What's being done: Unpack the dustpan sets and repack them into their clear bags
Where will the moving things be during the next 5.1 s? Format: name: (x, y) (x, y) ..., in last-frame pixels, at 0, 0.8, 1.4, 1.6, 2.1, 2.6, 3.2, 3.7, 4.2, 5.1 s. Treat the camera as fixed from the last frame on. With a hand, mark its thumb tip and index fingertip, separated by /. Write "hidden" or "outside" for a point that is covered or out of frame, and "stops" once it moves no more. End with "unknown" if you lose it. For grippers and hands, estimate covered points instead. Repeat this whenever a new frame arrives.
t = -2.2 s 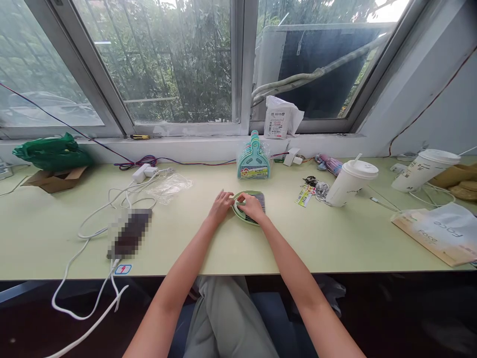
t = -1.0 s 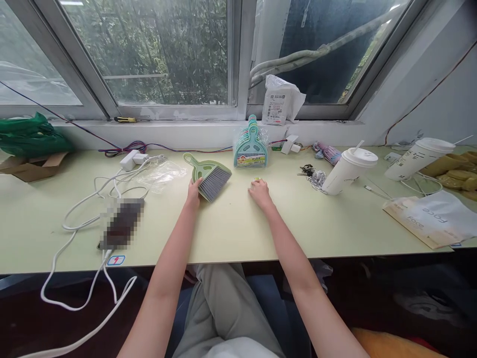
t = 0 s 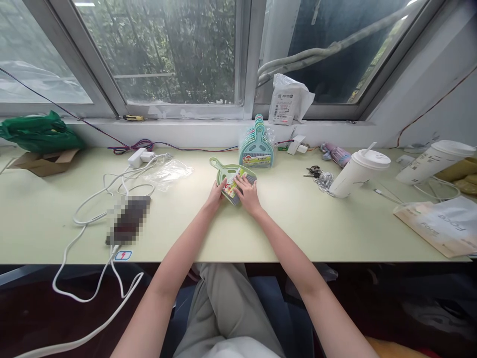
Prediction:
light green dustpan: (233, 179) (230, 177) (236, 175) (239, 172) (237, 172) (232, 171) (234, 173) (239, 175) (235, 187) (235, 181)
small green brush with gray bristles: (236, 183) (234, 181) (239, 178) (242, 174) (240, 175) (235, 175) (237, 177) (241, 179) (238, 189) (237, 184)
colorful paper label: (236, 184) (236, 183) (241, 180) (244, 177) (242, 178) (237, 178) (238, 181) (244, 182) (240, 191) (238, 187)
clear plastic bag: (170, 174) (170, 174) (168, 177) (196, 177) (186, 177) (184, 176) (184, 176) (184, 177) (193, 178) (221, 167)
left hand: (227, 179)/(227, 178) (229, 185)/(225, 176) (196, 183)/(191, 176) (200, 184)/(200, 178) (194, 175)/(196, 170) (232, 183)/(223, 172) (231, 185)/(225, 172) (205, 178)/(203, 171) (204, 186)/(207, 186) (224, 182)/(227, 182)
right hand: (235, 186)/(233, 178) (241, 186)/(242, 182) (247, 184)/(250, 180) (249, 183)/(252, 179) (248, 183)/(251, 179) (246, 181)/(245, 177) (244, 184)/(246, 181) (248, 184)/(249, 181) (245, 191)/(247, 186) (241, 187)/(244, 183)

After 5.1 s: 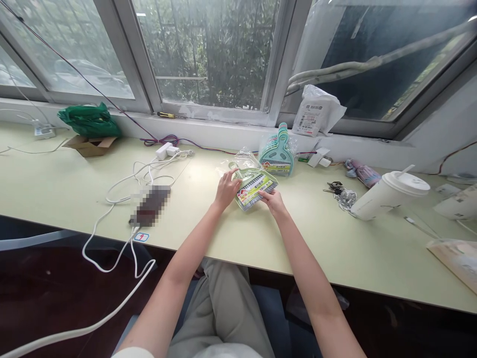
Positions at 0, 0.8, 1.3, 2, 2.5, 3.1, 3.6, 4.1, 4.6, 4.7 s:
light green dustpan: (252, 184) (259, 173) (262, 171) (256, 174) (261, 171) (244, 173) (251, 180) (254, 181) (260, 175) (261, 173)
small green brush with gray bristles: (254, 187) (260, 177) (264, 175) (258, 177) (262, 175) (246, 176) (251, 182) (254, 183) (259, 179) (260, 177)
colorful paper label: (256, 190) (262, 180) (266, 179) (260, 181) (264, 179) (247, 181) (252, 186) (255, 187) (258, 184) (260, 182)
clear plastic bag: (242, 168) (252, 163) (258, 164) (254, 169) (260, 169) (246, 178) (251, 186) (254, 185) (260, 176) (261, 174)
left hand: (242, 183)/(245, 184) (252, 182)/(255, 177) (250, 180)/(255, 177) (251, 183)/(251, 177) (254, 186)/(253, 179) (238, 182)/(237, 177) (245, 190)/(246, 185) unknown
right hand: (258, 191)/(261, 188) (264, 185)/(266, 182) (267, 185)/(269, 181) (263, 187)/(267, 183) (265, 185)/(270, 181) (272, 188)/(276, 176) (271, 186)/(270, 184) (269, 190)/(272, 185) (273, 188)/(279, 183) (274, 187)/(280, 183)

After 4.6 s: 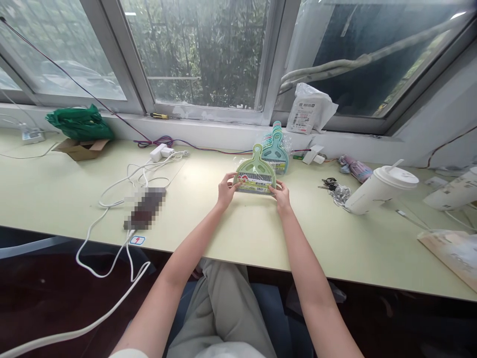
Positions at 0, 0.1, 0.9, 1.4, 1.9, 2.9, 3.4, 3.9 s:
light green dustpan: (256, 174) (257, 172) (272, 157) (271, 156) (270, 159) (270, 157) (263, 167) (247, 173)
small green brush with gray bristles: (255, 178) (256, 176) (271, 161) (270, 160) (269, 162) (269, 162) (263, 170) (250, 176)
colorful paper label: (254, 183) (255, 181) (270, 165) (269, 164) (268, 166) (268, 166) (263, 175) (253, 181)
clear plastic bag: (255, 175) (256, 173) (272, 157) (271, 156) (270, 158) (270, 156) (263, 166) (247, 176)
left hand: (241, 183)/(238, 175) (241, 183)/(232, 170) (255, 167)/(254, 153) (257, 166)/(250, 152) (248, 179)/(244, 164) (228, 180)/(225, 169) (239, 173)/(235, 168) (242, 178)/(241, 173)
right hand: (269, 186)/(274, 181) (270, 185)/(275, 181) (284, 166)/(288, 159) (280, 166)/(291, 155) (287, 177)/(297, 170) (286, 167)/(289, 166) (283, 167)/(280, 168) (267, 184)/(263, 190)

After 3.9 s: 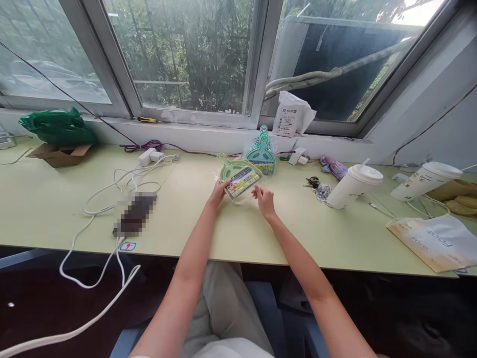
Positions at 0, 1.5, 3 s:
light green dustpan: (238, 175) (236, 180) (222, 198)
small green brush with gray bristles: (240, 178) (238, 185) (268, 209)
colorful paper label: (243, 182) (285, 183) (284, 189)
clear plastic bag: (238, 178) (193, 174) (193, 174)
left hand: (232, 179)/(232, 175) (224, 175)/(228, 176) (198, 182)/(202, 181)
right hand: (256, 184)/(253, 191) (285, 182)/(279, 193) (342, 183)/(381, 183)

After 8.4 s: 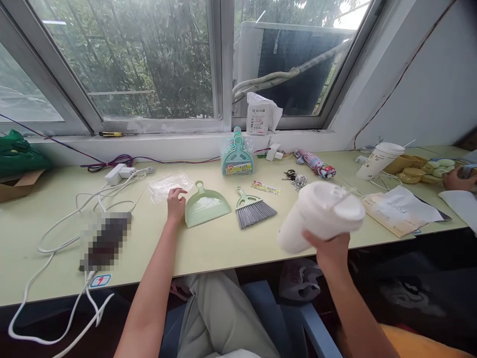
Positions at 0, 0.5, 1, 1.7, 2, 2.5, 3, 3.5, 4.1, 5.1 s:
light green dustpan: (206, 206) (206, 206) (206, 206) (207, 207) (206, 207) (219, 201) (222, 204) (224, 207) (226, 205) (214, 188)
small green brush with gray bristles: (253, 210) (253, 210) (253, 210) (248, 210) (251, 210) (229, 205) (231, 208) (230, 205) (231, 202) (218, 192)
colorful paper label: (265, 188) (265, 188) (265, 188) (265, 188) (265, 188) (265, 188) (265, 188) (265, 188) (265, 188) (237, 196)
white lidded cup with straw: (317, 218) (338, 179) stops
left hand: (183, 197)/(188, 192) (182, 196)/(187, 193) (184, 198)/(189, 192) (193, 198)/(194, 199) (189, 201)/(189, 203) (200, 199)/(202, 206) (198, 200)/(200, 189) (201, 202)/(209, 198) (206, 207)/(214, 204) (211, 193)/(206, 187)
right hand: (296, 230)/(319, 205) (326, 177)/(357, 170) unknown

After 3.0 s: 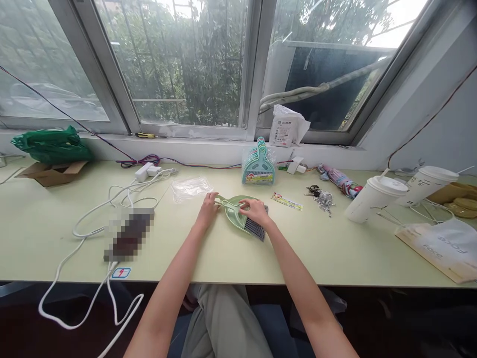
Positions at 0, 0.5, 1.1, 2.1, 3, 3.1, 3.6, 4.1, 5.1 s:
light green dustpan: (241, 212) (243, 216) (246, 213) (235, 195) (229, 189) (230, 189) (239, 198) stops
small green brush with gray bristles: (250, 218) (249, 215) (250, 211) (238, 200) (235, 192) (235, 192) (242, 200) stops
colorful paper label: (286, 202) (286, 202) (286, 202) (256, 206) (265, 201) (268, 195) (247, 197) (243, 204) (249, 213)
left hand: (218, 205)/(220, 194) (221, 208)/(230, 204) (226, 213)/(234, 211) (232, 199)/(227, 193) (229, 198)/(226, 190) (231, 198)/(226, 190) (239, 196)/(235, 196) (242, 202)/(237, 196) (242, 204)/(237, 195)
right hand: (240, 210)/(238, 204) (236, 208)/(233, 209) (237, 210)/(235, 209) (262, 201)/(260, 199) (267, 195)/(267, 197) (271, 190)/(269, 192) (242, 200)/(244, 194) (241, 202)/(244, 195) (241, 205)/(241, 201)

